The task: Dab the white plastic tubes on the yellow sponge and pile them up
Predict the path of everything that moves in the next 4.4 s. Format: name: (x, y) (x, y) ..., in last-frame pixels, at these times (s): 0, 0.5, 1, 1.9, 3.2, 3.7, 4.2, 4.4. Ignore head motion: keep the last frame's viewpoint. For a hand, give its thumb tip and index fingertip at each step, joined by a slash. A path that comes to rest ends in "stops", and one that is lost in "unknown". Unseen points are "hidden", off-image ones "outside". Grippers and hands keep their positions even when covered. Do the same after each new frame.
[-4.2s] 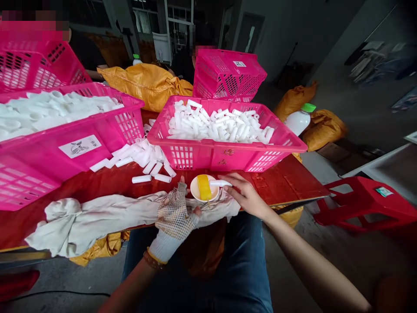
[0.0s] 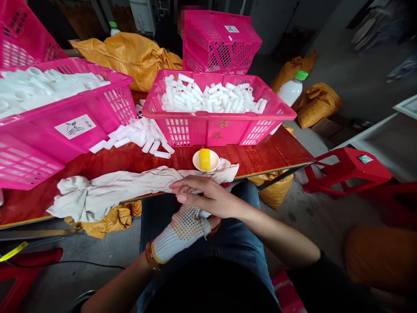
white plastic tube: (162, 155) (162, 155) (162, 155) (162, 155) (162, 155) (162, 155) (163, 156) (181, 166)
right hand: (179, 197)/(168, 189) (199, 156)/(195, 153) (203, 108)/(206, 101) (216, 161)/(210, 154) (215, 164)/(209, 157) (214, 165)/(208, 159) (219, 157)/(212, 161) (217, 170)/(210, 167)

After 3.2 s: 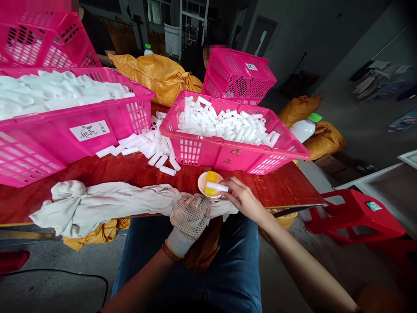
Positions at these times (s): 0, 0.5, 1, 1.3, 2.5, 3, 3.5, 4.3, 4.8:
white plastic tube: (218, 187) (218, 187) (224, 184) (222, 197) (210, 253) hidden hidden hidden hidden
white plastic tube: (168, 170) (168, 170) (168, 173) (187, 188) hidden hidden hidden hidden hidden
right hand: (223, 193)/(217, 184) (222, 194)/(216, 185) (233, 191)/(222, 191) (229, 207)/(219, 199) (198, 222)/(191, 218) (215, 131)/(219, 131) (229, 116)/(230, 114) (225, 193)/(217, 183) (223, 193)/(215, 183)

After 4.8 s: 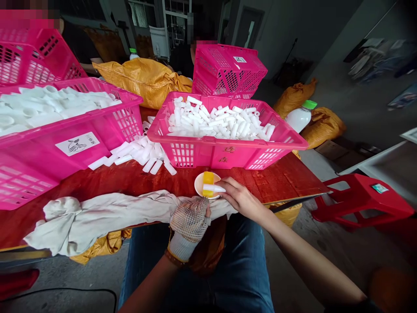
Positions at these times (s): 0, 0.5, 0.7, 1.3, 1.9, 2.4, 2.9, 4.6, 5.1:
white plastic tube: (214, 188) (213, 189) (215, 189) (213, 190) (214, 191) (221, 195) (217, 206) hidden hidden
white plastic tube: (156, 167) (156, 167) (156, 167) (156, 167) (156, 167) (157, 170) (189, 209) hidden hidden
white plastic tube: (170, 168) (170, 168) (170, 168) (170, 168) (170, 168) (170, 171) (177, 175) stops
right hand: (220, 194)/(212, 185) (220, 195)/(212, 187) (220, 193)/(213, 187) (218, 194)/(213, 186) (221, 196)/(214, 193) (230, 199)/(221, 196) (229, 211)/(219, 202) (225, 105)/(224, 108) (201, 110)/(207, 115)

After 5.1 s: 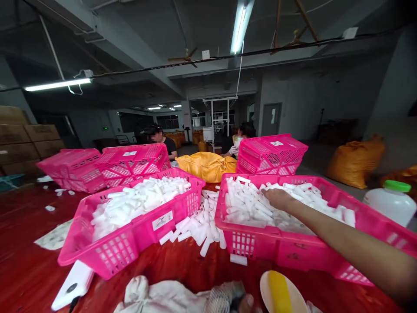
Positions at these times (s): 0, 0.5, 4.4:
white plastic tube: hidden (333, 257) (305, 306)
right hand: (259, 190)/(267, 195) (327, 237)/(322, 242) outside/(301, 295)

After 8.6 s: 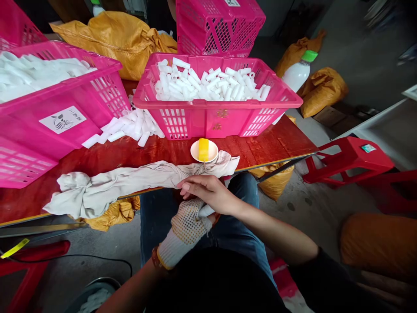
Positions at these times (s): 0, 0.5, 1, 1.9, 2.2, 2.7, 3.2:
white plastic tube: (207, 210) (211, 219) (202, 206) hidden hidden hidden hidden
right hand: (183, 186)/(178, 190) (185, 197)/(178, 201) (212, 206)/(207, 199) (194, 103)/(201, 102) (200, 85)/(208, 94) (215, 148)/(206, 142) (214, 155)/(205, 150)

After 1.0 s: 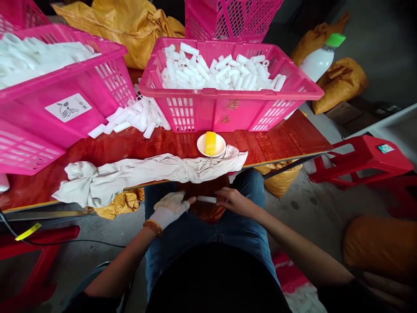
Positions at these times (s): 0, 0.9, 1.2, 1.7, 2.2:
right hand: (216, 199)/(212, 192) (201, 90)/(210, 89) (210, 69)/(217, 80) (223, 140)/(214, 133) (221, 148)/(212, 142)

